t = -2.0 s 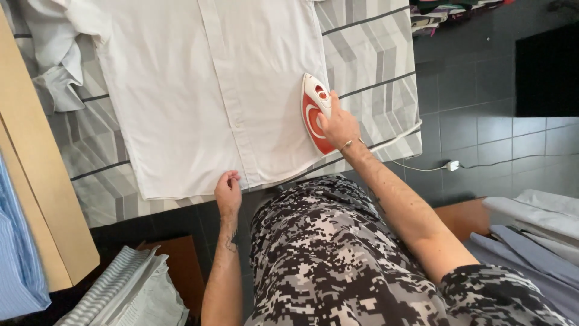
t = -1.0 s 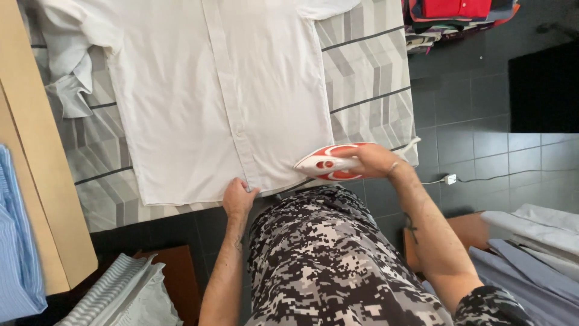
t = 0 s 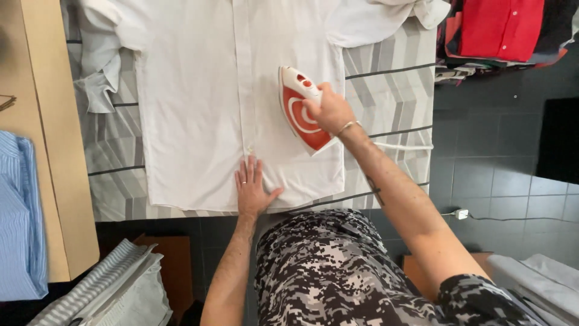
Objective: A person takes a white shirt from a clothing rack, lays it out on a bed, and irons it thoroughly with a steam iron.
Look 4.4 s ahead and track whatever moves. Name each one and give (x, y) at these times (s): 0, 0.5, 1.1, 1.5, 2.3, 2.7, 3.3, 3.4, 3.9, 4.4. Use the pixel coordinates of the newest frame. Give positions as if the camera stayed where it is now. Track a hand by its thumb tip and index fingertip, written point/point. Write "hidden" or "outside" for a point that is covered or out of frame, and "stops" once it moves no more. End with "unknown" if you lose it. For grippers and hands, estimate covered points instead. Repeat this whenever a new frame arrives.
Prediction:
red and white steam iron: (305, 110) (282, 95) (275, 124) (274, 84) (306, 80) (302, 135) (319, 105) (313, 120) (328, 95) (297, 161)
left hand: (283, 191)/(260, 161) (272, 185)/(258, 164) (265, 187)/(247, 166) (265, 186)/(246, 166) (265, 187)/(247, 167) (261, 184)/(246, 168) (261, 185)/(247, 169) (261, 185)/(246, 169) (259, 185)/(246, 168) (260, 200)/(253, 185)
right hand: (306, 103)/(321, 93) (278, 90)/(287, 71) (272, 124)/(279, 104) (273, 76)/(281, 58) (304, 72)/(319, 59) (302, 134)/(314, 117) (320, 96)/(335, 88) (315, 116)/(330, 105) (329, 88)/(345, 77) (296, 165)/(302, 142)

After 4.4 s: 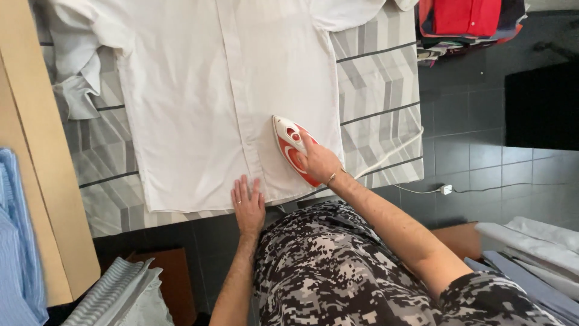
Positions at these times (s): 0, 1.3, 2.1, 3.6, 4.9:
red and white steam iron: (298, 149) (310, 164) (310, 170) (319, 155) (338, 124)
left hand: (263, 194)/(254, 180) (259, 207)/(256, 194) (251, 196)/(256, 185) (277, 192)/(268, 193) (286, 200)/(269, 170)
right hand: (297, 153)/(300, 130) (315, 178)/(297, 164) (314, 185)/(296, 172) (318, 159)/(324, 136) (339, 121)/(353, 106)

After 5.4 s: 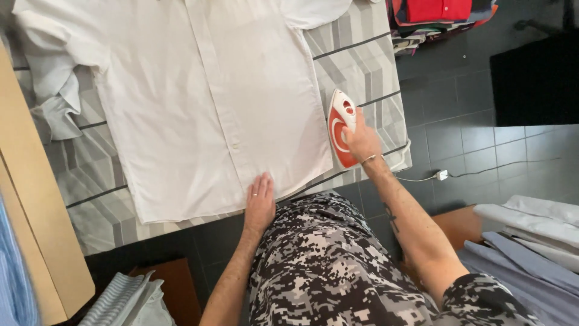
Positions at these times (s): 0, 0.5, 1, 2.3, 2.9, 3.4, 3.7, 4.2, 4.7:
red and white steam iron: (344, 128) (294, 133) (300, 153) (291, 156) (296, 173) (359, 154) (376, 100) (272, 74) (251, 57)
left hand: (273, 200)/(270, 179) (274, 200)/(279, 195) (242, 186)/(246, 176) (236, 180)/(233, 172) (236, 181)/(234, 173) (276, 155)/(271, 136) (287, 167)/(283, 142) (297, 170)/(302, 151) (297, 171)/(304, 149)
right hand: (341, 129)/(355, 110) (300, 136)/(293, 116) (301, 169)/(288, 154) (289, 169)/(284, 150) (300, 193)/(286, 180) (361, 162)/(352, 142) (373, 108)/(373, 85) (275, 78)/(274, 59) (247, 56)/(253, 38)

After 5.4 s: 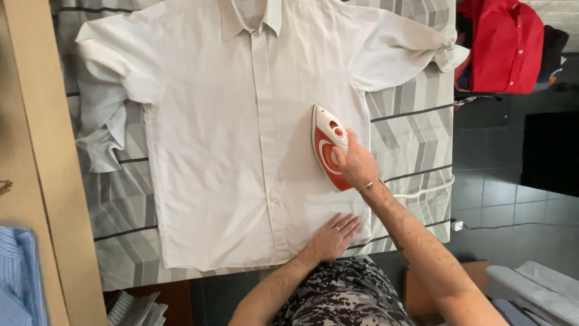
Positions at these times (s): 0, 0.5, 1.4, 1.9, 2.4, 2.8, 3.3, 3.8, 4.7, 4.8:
red and white steam iron: (333, 148) (343, 100) (357, 125) (333, 188) (318, 147) (321, 199) (332, 229) (334, 239) (374, 271) (408, 272)
left hand: (350, 246)/(361, 227) (351, 250)/(365, 231) (354, 250)/(366, 241) (355, 255)/(365, 244) (355, 256)/(364, 247) (365, 251)/(371, 241) (372, 247)/(372, 238) (374, 250)/(372, 240) (280, 229)/(281, 221) (300, 224)/(301, 220)
right hand: (333, 148)/(344, 133) (342, 95)/(354, 80) (358, 122)/(371, 107) (336, 195)/(338, 170) (316, 145)/(323, 123) (320, 204)/(316, 179) (330, 240)/(320, 217) (333, 253)/(318, 233) (376, 285)/(359, 259) (411, 280)/(398, 250)

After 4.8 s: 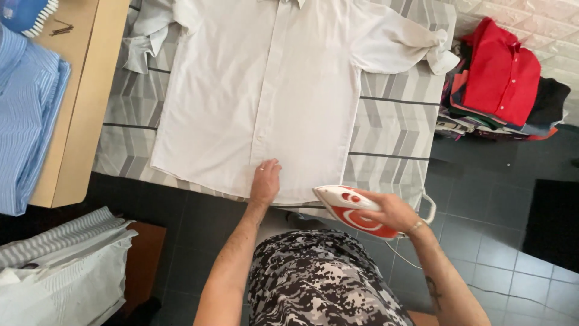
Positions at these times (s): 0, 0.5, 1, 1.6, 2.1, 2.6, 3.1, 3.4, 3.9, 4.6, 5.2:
red and white steam iron: (356, 211) (502, 243) outside (326, 58) (333, 33) (333, 38) (321, 31) (320, 12) (304, 42) (303, 15) (297, 35)
left hand: (278, 170)/(280, 168) (326, 207)/(330, 186) (330, 217)/(339, 193) (264, 91)/(258, 69) (256, 87)/(249, 64) (255, 86)/(249, 65) stops
right hand: (357, 215)/(354, 193) (506, 238)/(526, 243) outside (330, 47)/(344, 34) (333, 23)/(349, 13) (335, 26)/(352, 17) (319, 24)/(331, 9) (316, 6)/outside (303, 38)/(312, 22) (302, 4)/outside (295, 30)/(309, 15)

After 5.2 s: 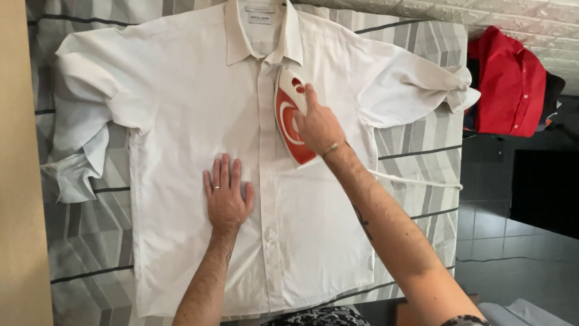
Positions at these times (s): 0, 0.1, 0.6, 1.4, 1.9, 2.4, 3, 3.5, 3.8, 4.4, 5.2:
red and white steam iron: (296, 116) (298, 137) (305, 192) (357, 178) (328, 244) (342, 286) (403, 307) (320, 243) (314, 255) (342, 268) (353, 271)
left hand: (250, 182)/(238, 159) (249, 182)/(238, 160) (249, 181)/(238, 160) (249, 182)/(238, 160) (250, 183)/(239, 160) (249, 184)/(239, 164) (312, 303)/(319, 281) (289, 313)/(291, 294) (281, 316)/(285, 302) (271, 315)/(278, 306) unknown
right hand: (294, 112)/(306, 87) (296, 140)/(307, 114) (303, 200)/(312, 171) (357, 183)/(373, 160) (329, 270)/(314, 241) (338, 319)/(322, 294) outside/(389, 288) (318, 245)/(321, 217) (310, 260)/(314, 228) (341, 269)/(353, 252) (354, 273)/(368, 255)

